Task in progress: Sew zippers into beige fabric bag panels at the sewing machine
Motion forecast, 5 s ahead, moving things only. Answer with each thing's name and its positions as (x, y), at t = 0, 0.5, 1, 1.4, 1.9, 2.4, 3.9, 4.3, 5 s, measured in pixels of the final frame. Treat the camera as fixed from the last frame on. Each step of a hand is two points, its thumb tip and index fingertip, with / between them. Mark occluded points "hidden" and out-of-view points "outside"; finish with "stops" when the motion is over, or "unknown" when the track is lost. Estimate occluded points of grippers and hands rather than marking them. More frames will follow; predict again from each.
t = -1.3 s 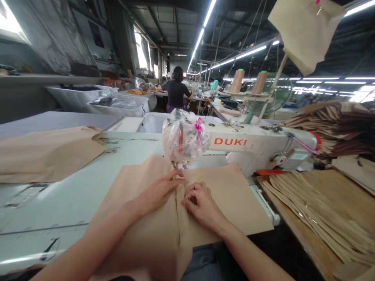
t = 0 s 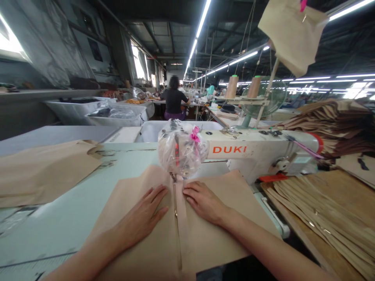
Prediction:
beige fabric panel with zipper: (175, 226) (177, 217) (177, 227) (178, 232) (176, 236) (177, 234) (177, 211) (173, 233) (174, 235)
left hand: (166, 207)/(169, 191) (165, 207)/(171, 191) (171, 204)/(174, 188) (171, 203)/(173, 189) (171, 209)/(174, 193) (170, 210)/(176, 195) (171, 208)/(177, 187) outside/(177, 273) outside/(184, 259)
right hand: (189, 198)/(181, 193) (181, 206)/(176, 200) (185, 214)/(175, 205) (185, 214)/(175, 198) (184, 213)/(174, 200) (185, 211)/(174, 201) (184, 191)/(176, 181) outside (267, 191)/(271, 182)

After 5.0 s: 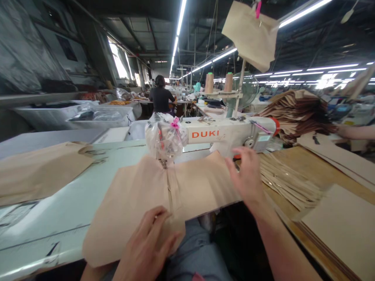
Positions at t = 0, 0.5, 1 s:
purple-handled thread snips: (261, 127) (232, 165) (192, 216)
left hand: (174, 235)/(173, 215) (169, 209)/(178, 210) (167, 216)/(177, 213)

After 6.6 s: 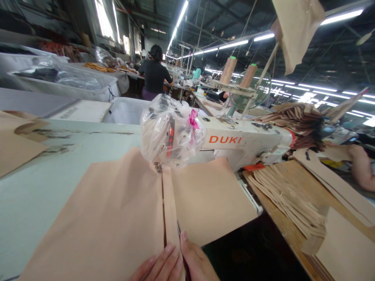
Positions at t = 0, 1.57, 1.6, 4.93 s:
purple-handled thread snips: (180, 238) (286, 141) stops
right hand: (187, 231)/(171, 257) (256, 171)/(255, 166) (239, 189)/(237, 184) (177, 215)/(164, 208)

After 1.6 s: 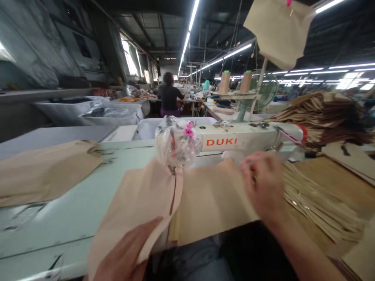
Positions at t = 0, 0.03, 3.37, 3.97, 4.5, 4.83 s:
beige fabric panel with zipper: hidden hidden (176, 205) (174, 190) stops
right hand: (245, 163)/(245, 159) (231, 180)/(230, 176) (188, 207)/(176, 200) (178, 194)/(171, 187) (181, 176)/(178, 173) (178, 174)/(175, 172)

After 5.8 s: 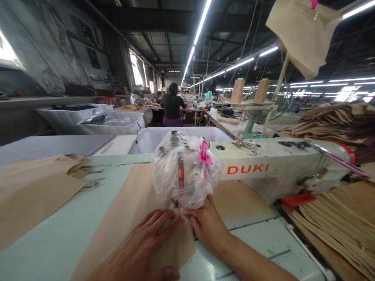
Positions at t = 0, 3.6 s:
beige fabric panel with zipper: (175, 212) (217, 239)
left hand: (174, 276)/(182, 223) (182, 269)/(192, 236)
right hand: (193, 216)/(179, 216) (359, 141)/(346, 149)

